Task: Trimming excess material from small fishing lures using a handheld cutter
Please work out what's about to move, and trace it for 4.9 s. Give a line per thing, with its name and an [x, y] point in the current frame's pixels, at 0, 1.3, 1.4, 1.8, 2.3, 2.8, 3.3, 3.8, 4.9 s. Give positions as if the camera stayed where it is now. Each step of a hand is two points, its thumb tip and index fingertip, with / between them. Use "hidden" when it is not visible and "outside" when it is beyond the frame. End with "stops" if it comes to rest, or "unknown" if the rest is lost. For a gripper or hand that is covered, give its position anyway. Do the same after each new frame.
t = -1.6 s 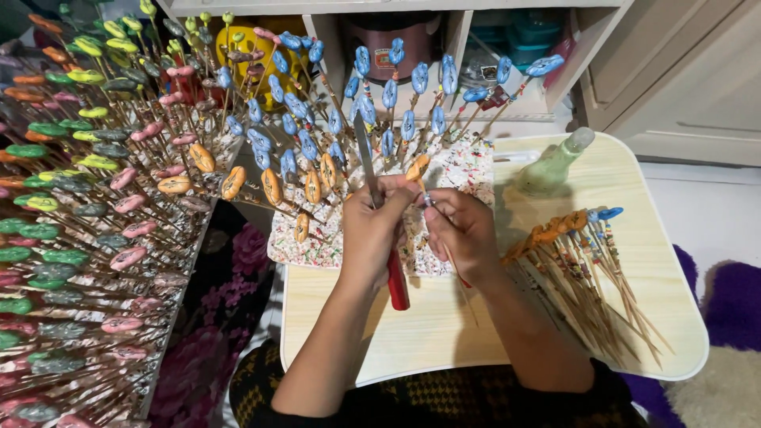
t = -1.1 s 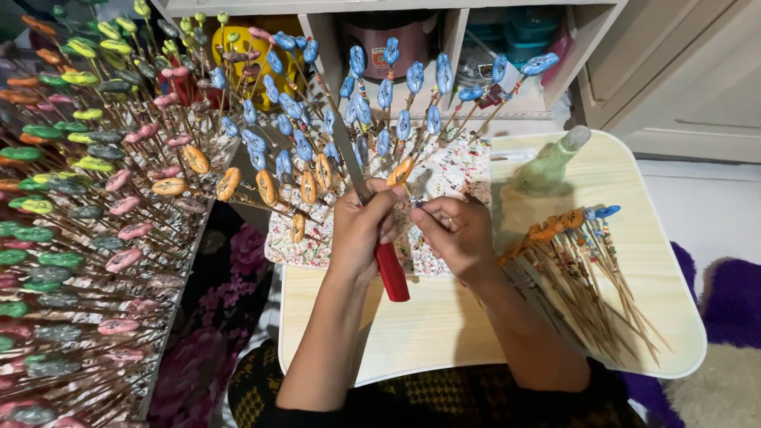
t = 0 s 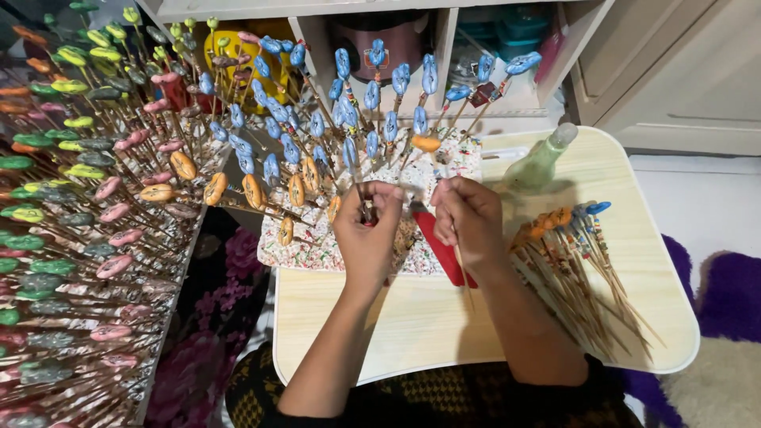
red-handled knife: [364, 204] [402, 215] [425, 218] [469, 231] [468, 229] [464, 231] [410, 242] [312, 248] [341, 236]
orange lure on a stick: [426, 144] [454, 152] [475, 159] [513, 219] [507, 224] [518, 226] hidden hidden hidden
orange lure on a stick: [334, 209] [334, 209] [334, 209] [334, 209] [334, 209] [334, 209] [334, 209] [334, 209] [377, 179]
left hand: [400, 194]/[394, 190] [426, 194]/[427, 185] [453, 203]/[451, 195] [494, 222]/[491, 221] [490, 226]/[485, 225] [488, 230]/[485, 226] [432, 225]/[429, 219] [325, 227]/[325, 221] [358, 229]/[346, 219]
right hand: [446, 183]/[437, 203] [464, 209]/[460, 204] [480, 214]/[477, 209] [538, 267]/[543, 272] [533, 268]/[534, 265] [529, 263]/[537, 252] [460, 236]/[461, 229] [350, 227]/[347, 219] [371, 202]/[360, 197]

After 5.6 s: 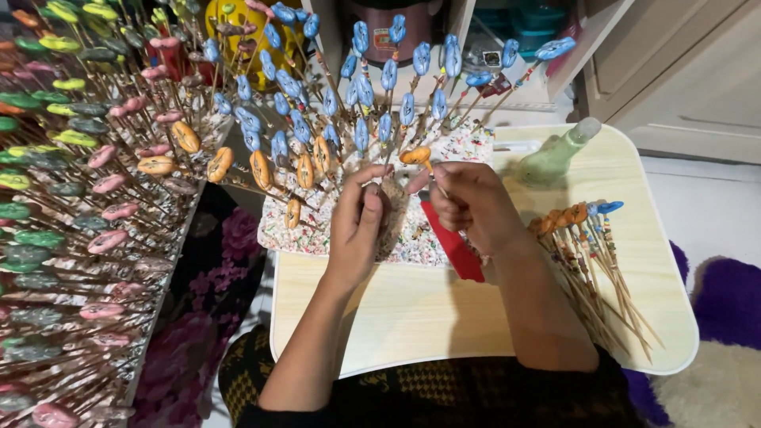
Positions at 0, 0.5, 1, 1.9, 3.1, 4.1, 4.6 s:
red-handled knife: [378, 193] [397, 206] stops
orange lure on a stick: [416, 157] [420, 161] [416, 173] [415, 177] [423, 172] [415, 180] [420, 175]
left hand: [376, 195]/[388, 167] [393, 208]/[399, 171] [399, 216]/[405, 182] [399, 216]/[404, 185] [397, 220]/[410, 180] [397, 221]/[403, 179] [394, 221]/[407, 173]
right hand: [438, 170]/[417, 185] [434, 186]/[433, 196] [433, 199]/[435, 213] [429, 199]/[432, 218] [438, 197]/[433, 211] [424, 205]/[424, 214] [428, 201]/[431, 218]

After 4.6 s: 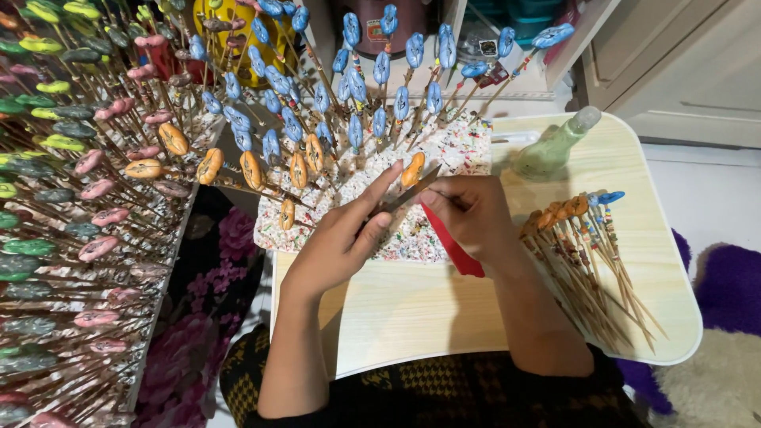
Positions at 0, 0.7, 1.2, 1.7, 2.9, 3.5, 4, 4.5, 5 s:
orange lure on a stick: [413, 170] [401, 175] [406, 181] [377, 193] [373, 196] [395, 189] [392, 190] [394, 190] [395, 185]
left hand: [387, 217]/[399, 168] [391, 209]/[390, 170] [381, 218]/[397, 175] [384, 210]/[379, 176] [377, 216]/[374, 186] [371, 219]/[392, 178] [372, 225]/[388, 181] [374, 227]/[390, 183] [376, 226]/[389, 188]
right hand: [421, 196]/[424, 214] [413, 195]/[409, 207] [426, 199]/[427, 219] [400, 211]/[397, 206] [394, 215]/[387, 213] [417, 207]/[403, 221] [413, 208]/[403, 225] [416, 211]/[405, 223] [414, 208]/[406, 210]

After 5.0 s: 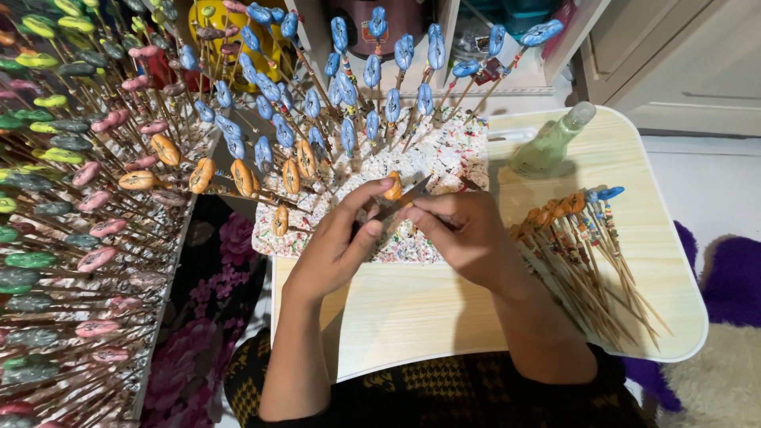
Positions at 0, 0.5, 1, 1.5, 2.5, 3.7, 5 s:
red-handled knife: [385, 213] [387, 209] [388, 207] [390, 204] [370, 208] [362, 230] [370, 232]
orange lure on a stick: [392, 187] [396, 185] [400, 182] [396, 182] [395, 173] [378, 182] [380, 183]
left hand: [374, 228]/[387, 190] [379, 221]/[392, 181] [382, 217]/[394, 176] [383, 217]/[391, 176] [386, 204]/[375, 185] [373, 205]/[378, 201] [383, 202]/[386, 200]
right hand: [411, 210]/[404, 211] [413, 205]/[402, 205] [418, 201]/[408, 199] [415, 203]/[405, 203] [415, 202]/[401, 202] [401, 212]/[383, 222] [398, 205]/[396, 237]

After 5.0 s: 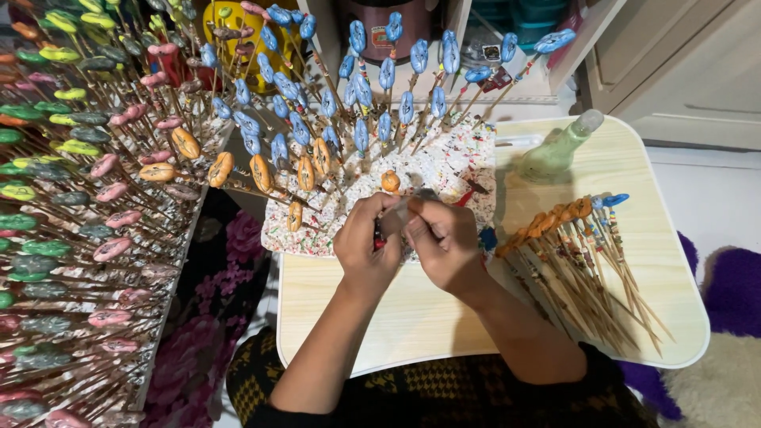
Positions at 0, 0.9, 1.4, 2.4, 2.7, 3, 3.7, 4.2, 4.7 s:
red-handled knife: [379, 231] [354, 206] [354, 206] [383, 216] [376, 211] [344, 206] [367, 213] [413, 201] [480, 220]
orange lure on a stick: [390, 182] [388, 178] [383, 190] [395, 190] [392, 185] [395, 174] [411, 148] [464, 169] [500, 199]
left hand: [393, 201]/[396, 199] [390, 197]/[386, 193] [390, 204]/[386, 201] [405, 216]/[402, 216] [402, 209]/[399, 209] [373, 194]/[371, 185] [386, 192]/[379, 184] [434, 198]/[425, 191] [503, 226]/[496, 221]
right hand: [408, 205]/[405, 235] [405, 199]/[400, 204] [401, 205]/[406, 226] [414, 207]/[410, 227] [410, 204]/[406, 221] [410, 196]/[410, 210] [425, 177]/[422, 182] [479, 201]/[482, 200] [510, 233]/[509, 229]

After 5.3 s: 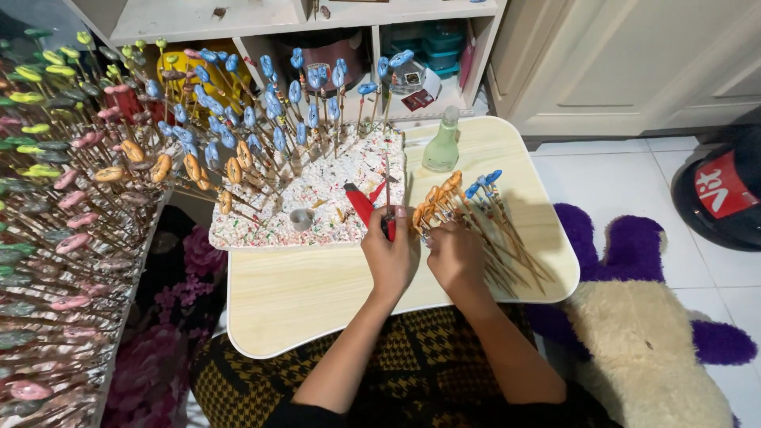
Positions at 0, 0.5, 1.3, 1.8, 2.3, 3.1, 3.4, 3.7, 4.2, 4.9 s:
red-handled knife: [389, 209] [387, 209] [384, 210] [364, 210] [306, 214] [242, 208] [240, 217] [248, 218] [289, 191] [307, 194]
orange lure on a stick: [244, 155] [244, 155] [244, 155] [244, 155] [244, 155] [236, 159] [232, 152] [258, 136] [320, 129] [323, 150]
left hand: [404, 212]/[401, 212] [403, 211]/[401, 213] [401, 211]/[398, 212] [378, 208]/[376, 210] [321, 206]/[319, 205] [252, 197]/[247, 193] [247, 199]/[246, 194] [258, 200]/[259, 198] [310, 184]/[313, 174] [309, 191]/[320, 174]
right hand: [431, 242]/[431, 244] [430, 243]/[429, 240] [431, 243]/[435, 238] [406, 236]/[416, 235] [344, 210]/[349, 208] [268, 183]/[270, 180] [266, 173]/[266, 174] [292, 156]/[289, 153] [352, 152]/[346, 150] [356, 182]/[354, 181]

